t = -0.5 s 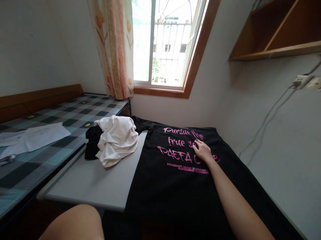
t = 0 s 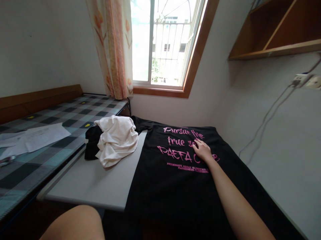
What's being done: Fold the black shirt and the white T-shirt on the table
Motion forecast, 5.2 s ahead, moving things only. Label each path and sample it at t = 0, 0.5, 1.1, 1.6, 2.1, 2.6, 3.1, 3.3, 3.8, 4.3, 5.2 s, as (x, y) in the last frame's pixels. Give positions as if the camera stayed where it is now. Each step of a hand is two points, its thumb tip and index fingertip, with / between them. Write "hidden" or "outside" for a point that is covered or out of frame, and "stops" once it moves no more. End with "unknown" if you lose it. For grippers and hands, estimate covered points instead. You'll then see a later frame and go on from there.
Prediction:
white T-shirt: (117, 139) (117, 139) (118, 140) (118, 139) (129, 143) (127, 143) stops
right hand: (193, 144)/(194, 141) (193, 144)/(194, 141) (193, 144)/(193, 140) (185, 144)/(184, 142) (175, 151)/(174, 150) (173, 151)/(171, 152) (173, 151)/(171, 152) (179, 146)/(186, 155) (240, 140)/(223, 144) (243, 142)/(226, 143) (245, 146)/(230, 145)

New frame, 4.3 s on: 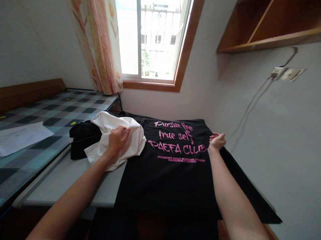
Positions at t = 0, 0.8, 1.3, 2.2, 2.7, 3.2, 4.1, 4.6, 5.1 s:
left hand: (129, 129)/(128, 133) (123, 126)/(123, 127) (123, 126)/(122, 126) (126, 131)/(126, 133) (112, 124)/(112, 125) unknown
right hand: (227, 132)/(213, 134) (229, 135)/(217, 135) (212, 130)/(206, 132) (137, 149)/(133, 144) (135, 149)/(133, 138) (139, 146)/(140, 129) (139, 146)/(137, 132) (141, 145)/(140, 136) (128, 161)/(124, 157)

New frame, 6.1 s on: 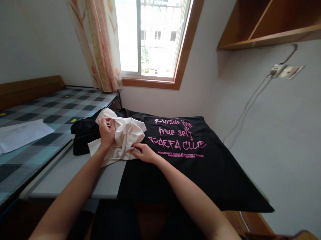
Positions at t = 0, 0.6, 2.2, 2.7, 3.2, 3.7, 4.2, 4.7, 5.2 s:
white T-shirt: (120, 137) (120, 137) (115, 136) (123, 137) (125, 138) (132, 139) (136, 139) (136, 137) (129, 140)
left hand: (113, 120)/(112, 120) (130, 128)/(126, 122) (86, 117)/(94, 121) (120, 130)/(113, 120) (108, 119)/(109, 119) (120, 124)/(114, 119) (125, 127)/(124, 121) (129, 129)/(120, 121) (116, 120)/(125, 122)
right hand: (131, 152)/(128, 151) (130, 152)/(128, 152) (131, 148)/(137, 149) (137, 143)/(140, 134) (148, 132)/(149, 136) (162, 127)/(162, 128) (173, 124)/(171, 126) (161, 129)/(163, 131) (143, 132)/(144, 129)

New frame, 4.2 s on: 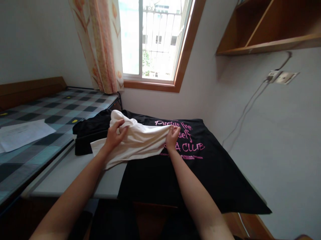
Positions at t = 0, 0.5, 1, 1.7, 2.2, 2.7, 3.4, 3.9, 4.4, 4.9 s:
white T-shirt: (136, 140) (136, 138) (130, 141) (155, 146) (161, 124) (172, 135) (184, 147) (178, 147) (172, 147) (174, 146)
left hand: (126, 128)/(126, 122) (130, 130)/(121, 122) (119, 121)/(127, 123) (136, 147)/(141, 133) (136, 132)/(138, 131) (147, 142)/(149, 139) (153, 153)/(157, 145) (147, 140)/(147, 135) (139, 141)/(140, 133) (138, 140)/(138, 140)
right hand: (173, 126)/(171, 128) (161, 130)/(163, 133) (144, 133)/(145, 130) (178, 132)/(179, 129) (217, 87)/(213, 82) unknown

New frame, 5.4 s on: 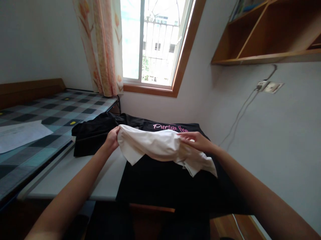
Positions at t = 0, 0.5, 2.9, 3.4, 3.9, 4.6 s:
white T-shirt: (163, 146) (160, 149) (150, 141) (149, 143) (149, 143) (150, 130)
left hand: (122, 125)/(123, 127) (128, 130)/(125, 127) (136, 138)/(136, 137) (133, 145)/(134, 134) (133, 145)/(134, 139) (115, 125)/(115, 122)
right hand: (184, 136)/(178, 132) (189, 147)/(190, 138) (188, 150)/(190, 138) (187, 151)/(188, 147) (185, 155)/(183, 147) (184, 124)/(179, 126)

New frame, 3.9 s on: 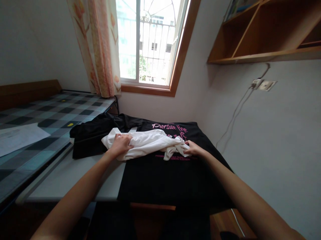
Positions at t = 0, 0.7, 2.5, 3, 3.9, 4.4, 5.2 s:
white T-shirt: (148, 143) (149, 130) (187, 161) (186, 169) (174, 150) (186, 162) (188, 164)
left hand: (133, 145)/(133, 139) (114, 125)/(114, 122) (134, 118)/(132, 122) (141, 134)/(141, 126) (136, 103)/(136, 101) (139, 133)/(145, 126) (160, 150)/(164, 150)
right hand: (184, 153)/(182, 146) (182, 122)/(178, 125) (219, 123)/(215, 123) (195, 138)/(194, 137) (189, 112)/(190, 112) (185, 138)/(185, 135) (204, 144)/(207, 141)

